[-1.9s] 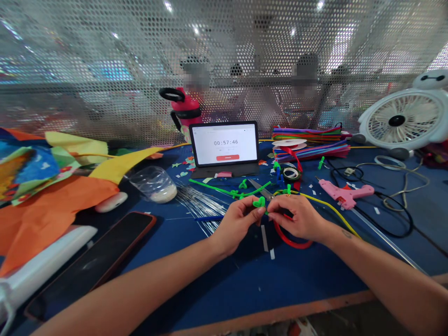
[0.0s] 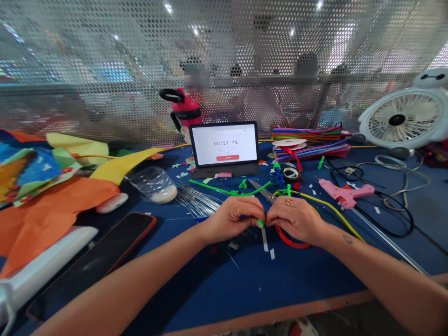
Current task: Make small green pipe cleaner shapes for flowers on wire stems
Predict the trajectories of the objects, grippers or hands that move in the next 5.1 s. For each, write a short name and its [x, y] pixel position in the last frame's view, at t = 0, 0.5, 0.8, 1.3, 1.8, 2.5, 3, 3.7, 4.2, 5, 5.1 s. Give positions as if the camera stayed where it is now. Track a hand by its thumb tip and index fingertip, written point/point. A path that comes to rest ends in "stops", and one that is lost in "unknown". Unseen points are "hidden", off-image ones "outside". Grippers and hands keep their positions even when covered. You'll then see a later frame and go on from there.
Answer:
small green pipe cleaner shape: [261, 223] [263, 204] [265, 201] [264, 203] [262, 202] [260, 203] [260, 203] [262, 206] [262, 206] [258, 203] [258, 202]
left hand: [264, 220]/[270, 232] [265, 217]/[264, 196] [268, 211]/[267, 211] [264, 208]/[265, 214] [265, 209]/[264, 213] [265, 207]/[261, 212] [265, 207]/[263, 210] [269, 210]/[263, 215] [269, 210]/[263, 216] [267, 210]/[261, 209] [267, 210]/[261, 209]
right hand: [270, 219]/[267, 226] [273, 209]/[270, 211] [272, 211]/[272, 215] [268, 216]/[272, 212] [271, 213]/[272, 219] [270, 210]/[271, 215] [272, 210]/[269, 213] [276, 218]/[271, 220] [277, 215]/[270, 218] [274, 203]/[269, 206] [274, 203]/[270, 208]

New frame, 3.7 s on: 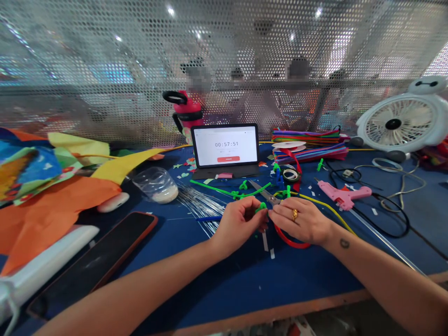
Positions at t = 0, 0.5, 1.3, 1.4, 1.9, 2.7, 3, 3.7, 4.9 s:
small green pipe cleaner shape: [262, 206] [262, 206] [259, 203] [259, 202] [263, 201] [229, 185] hidden hidden hidden
long green pipe cleaner: [228, 194] [228, 194] [228, 194] [228, 194] [228, 194] [228, 194] [228, 194] [237, 184] [233, 180]
left hand: [269, 210]/[263, 215] [269, 210]/[264, 216] [268, 210]/[262, 209] [267, 210]/[261, 209] [264, 209]/[261, 208] [233, 185]/[228, 188] [234, 181]/[231, 184] [239, 181]/[238, 184] [237, 196]/[235, 192]
right hand: [277, 218]/[271, 220] [277, 215]/[270, 218] [274, 203]/[270, 206] [274, 203]/[270, 208] [269, 206]/[268, 212] [285, 182]/[280, 190] [290, 177]/[284, 185] stops

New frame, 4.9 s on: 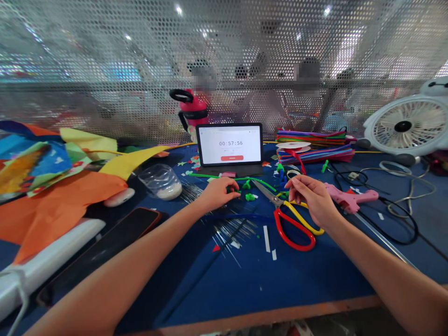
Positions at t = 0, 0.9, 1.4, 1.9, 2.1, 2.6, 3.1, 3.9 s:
small green pipe cleaner shape: [239, 194] [264, 197] [258, 204] hidden hidden hidden hidden [193, 184]
long green pipe cleaner: [239, 179] [239, 179] [239, 179] [239, 179] [240, 179] [254, 167] [267, 178] [272, 194]
left hand: [240, 195]/[238, 192] [260, 197]/[262, 193] [258, 198]/[256, 200] [193, 179]/[196, 183] [213, 177]/[217, 175] [210, 170]/[217, 166] [218, 170]/[226, 164] [271, 221]/[274, 200]
right hand: [292, 180]/[286, 188] [274, 202]/[271, 207] [274, 204]/[271, 216] [282, 192]/[278, 202] [289, 184]/[284, 194] [291, 180]/[285, 181] [293, 179]/[284, 203] [279, 201]/[279, 214]

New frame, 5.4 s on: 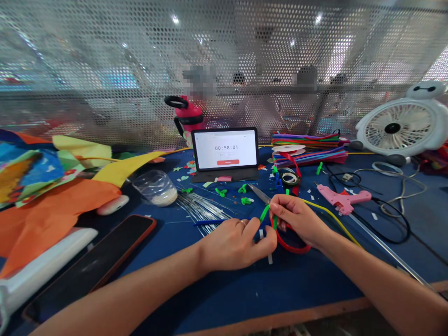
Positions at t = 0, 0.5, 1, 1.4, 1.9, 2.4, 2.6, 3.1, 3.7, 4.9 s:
long green pipe cleaner: [264, 215] [266, 213] [219, 280] [223, 286] [227, 287] [229, 288] [229, 288] [230, 287] [233, 284] [229, 280]
left hand: [260, 236]/[269, 233] [259, 223]/[261, 224] [265, 218]/[261, 225] [269, 224]/[263, 232] [267, 222]/[265, 232] [266, 221]/[265, 229] [268, 224]/[267, 232] [264, 220]/[264, 230] stops
right hand: [268, 204]/[273, 216] [268, 213]/[271, 213] [271, 207]/[270, 213] [269, 208]/[275, 220] [270, 206]/[272, 221] [272, 205]/[271, 220] [271, 206]/[273, 221] [265, 211]/[266, 216] [265, 215]/[268, 218] [271, 203]/[267, 217]

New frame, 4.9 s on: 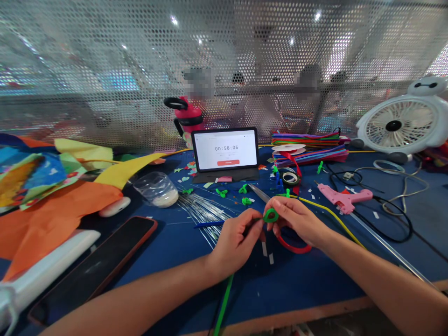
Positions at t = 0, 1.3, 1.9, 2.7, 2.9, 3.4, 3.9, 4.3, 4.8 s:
long green pipe cleaner: [230, 281] [235, 280] [236, 280] [235, 279] [236, 278] [223, 270] [224, 275] [225, 272] [228, 270]
left hand: [264, 222]/[266, 228] [264, 219]/[264, 231] [264, 220]/[264, 230] [264, 218]/[262, 229] [264, 220]/[263, 231] [265, 217]/[262, 213] [265, 223]/[267, 231] [264, 225]/[261, 233] [265, 222]/[263, 231]
right hand: [271, 203]/[268, 217] [265, 227]/[269, 216] [265, 217]/[268, 218] [264, 225]/[268, 220] [264, 224]/[268, 220] [268, 216]/[270, 216] [265, 220]/[268, 220] [270, 219]/[271, 222] [266, 221]/[267, 225]

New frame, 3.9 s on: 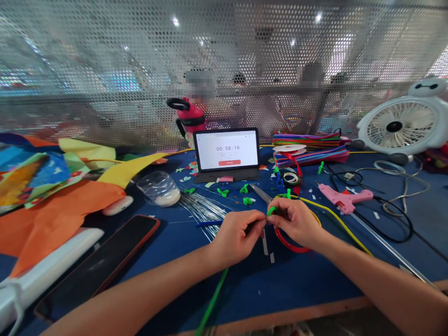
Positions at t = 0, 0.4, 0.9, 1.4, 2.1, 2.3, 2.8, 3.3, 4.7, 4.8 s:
long green pipe cleaner: [225, 273] [226, 270] [229, 268] [223, 280] [227, 277] [226, 278] [225, 273] [232, 271] [227, 266] [231, 266]
left hand: [265, 223]/[268, 230] [265, 225]/[262, 232] [266, 222]/[264, 231] [261, 235]/[260, 242] [263, 228]/[263, 234] [261, 229]/[264, 234] [268, 226]/[269, 223] [267, 222]/[264, 232] [274, 228]/[264, 239] [274, 228]/[265, 237]
right hand: [265, 220]/[269, 220] [271, 218]/[272, 222] [267, 220]/[268, 224] [268, 227]/[278, 231] [272, 224]/[273, 222] [268, 221]/[273, 226] [270, 217]/[274, 222] [270, 216]/[273, 223] [269, 222]/[272, 229] [269, 221]/[272, 227]

